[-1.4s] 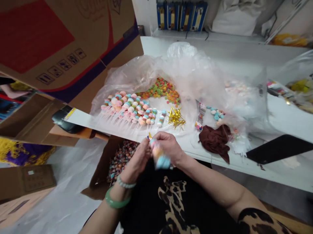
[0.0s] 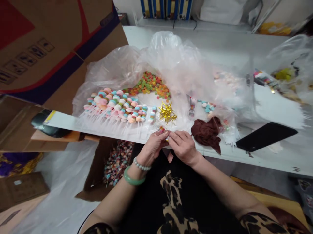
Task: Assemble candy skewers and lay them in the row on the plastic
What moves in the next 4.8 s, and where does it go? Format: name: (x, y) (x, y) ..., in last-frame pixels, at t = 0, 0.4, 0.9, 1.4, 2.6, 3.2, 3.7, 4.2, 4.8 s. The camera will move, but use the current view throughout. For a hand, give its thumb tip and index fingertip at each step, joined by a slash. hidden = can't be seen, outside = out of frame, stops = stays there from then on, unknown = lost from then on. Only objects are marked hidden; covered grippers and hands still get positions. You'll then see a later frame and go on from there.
clear printed candy wrapper: (163, 132) (151, 133) (147, 135) (145, 140) (138, 132) (131, 122) (137, 119) (126, 127) (140, 113)
blue and white marshmallow skewer: (153, 114) (153, 114) (153, 114) (153, 114) (153, 114) (160, 119) (159, 126) (159, 120) (166, 106)
left hand: (170, 132)/(170, 135) (156, 131)/(157, 132) (141, 126)/(144, 129) (133, 125)/(137, 127) (127, 126)/(128, 131) (124, 124)/(126, 125) (129, 120)/(131, 121) (119, 122)/(119, 121) (147, 118)/(142, 114)
right hand: (173, 141)/(168, 139) (161, 138)/(163, 140) (149, 136)/(156, 140) (151, 137)/(154, 139) (149, 130)/(148, 130) (172, 132)/(171, 132) (173, 136)/(169, 138) (175, 132)/(174, 133) (178, 113)/(177, 115)

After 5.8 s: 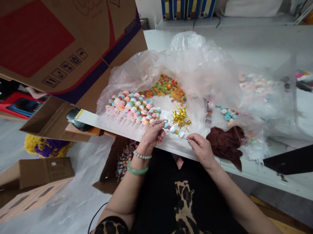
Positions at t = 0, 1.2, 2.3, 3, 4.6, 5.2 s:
clear printed candy wrapper: (157, 132) (164, 137) (170, 134) (152, 124) (156, 130) (154, 119)
blue and white marshmallow skewer: (174, 130) (170, 135) (176, 119) (177, 117) (184, 111) (174, 127)
left hand: (167, 122)/(168, 122) (167, 124)/(168, 123) (171, 128)/(172, 131) (151, 120)/(154, 126) (159, 124)/(163, 131) (150, 119)/(155, 124)
right hand: (188, 141)/(186, 142) (179, 141)/(179, 144) (177, 131)/(181, 128) (184, 130)/(184, 129) (181, 128)/(184, 125) (187, 139)/(185, 140)

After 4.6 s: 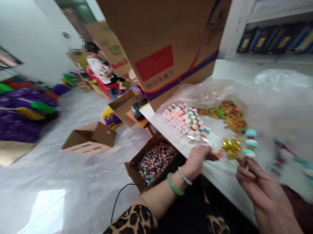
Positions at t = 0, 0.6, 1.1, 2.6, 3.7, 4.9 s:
clear printed candy wrapper: (206, 148) (206, 137) (203, 137) (204, 139) (208, 141) (210, 148)
blue and white marshmallow skewer: (250, 144) (230, 155) (226, 157) (218, 160) stops
left hand: (213, 144)/(213, 153) (202, 135)/(207, 142) (203, 135)/(206, 140) (207, 142)/(206, 143) (213, 150)/(212, 155) (215, 151)/(215, 155)
right hand: (242, 160)/(244, 159) (246, 176)/(242, 176) (242, 179)/(235, 176) (235, 177)/(231, 176) (225, 173)/(224, 172) (233, 177)/(224, 172)

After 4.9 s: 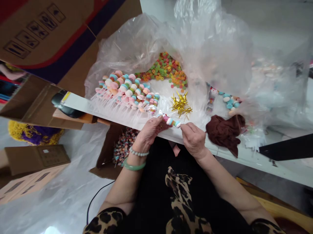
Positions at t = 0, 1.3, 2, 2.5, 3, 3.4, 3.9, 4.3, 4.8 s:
clear printed candy wrapper: (159, 114) (157, 116) (162, 115) (156, 114) (155, 114) (156, 114) (161, 117) (154, 114) (151, 115)
left hand: (163, 115)/(166, 119) (163, 123)/(162, 116) (167, 117)/(168, 118) (156, 107)/(161, 109) (158, 110)/(163, 112) (163, 113)/(166, 114) (164, 114)/(168, 116) (152, 110)/(153, 111) (149, 110)/(151, 115)
right hand: (184, 130)/(177, 129) (179, 132)/(180, 131) (177, 131)/(177, 131) (176, 131)/(177, 131) (177, 128)/(177, 130) stops

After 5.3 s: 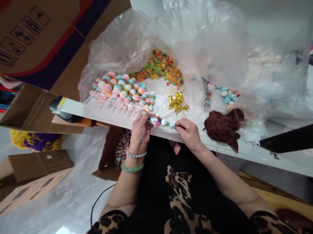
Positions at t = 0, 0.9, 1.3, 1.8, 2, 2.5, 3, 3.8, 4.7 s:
clear printed candy wrapper: (149, 118) (150, 118) (148, 115) (151, 115) (150, 115) (156, 117) (158, 117) (155, 120) (154, 117)
left hand: (148, 112)/(149, 114) (146, 111)/(147, 115) (142, 110)/(146, 110) (139, 108)/(149, 105) (149, 110)/(152, 110) (160, 115)/(158, 114) (161, 116)/(163, 116) (155, 114)/(157, 121) (147, 108)/(154, 110)

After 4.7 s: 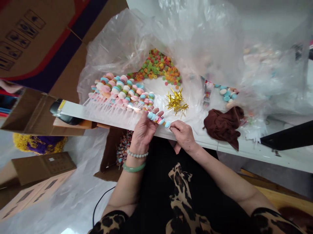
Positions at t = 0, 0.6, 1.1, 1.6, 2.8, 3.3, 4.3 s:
clear printed candy wrapper: (153, 117) (158, 116) (160, 119) (161, 119) (160, 119) (162, 118) (159, 115)
left hand: (146, 109)/(152, 110) (156, 111)/(162, 112) (158, 113)/(161, 113) (158, 113)/(164, 115) (157, 114)/(163, 117) (163, 115)/(167, 120) (167, 118)/(167, 119)
right hand: (172, 127)/(170, 130) (169, 133)/(171, 132) (173, 129)/(171, 132) (171, 127)/(168, 127) (171, 125)/(170, 128) (170, 124)/(172, 128) (169, 123)/(164, 123)

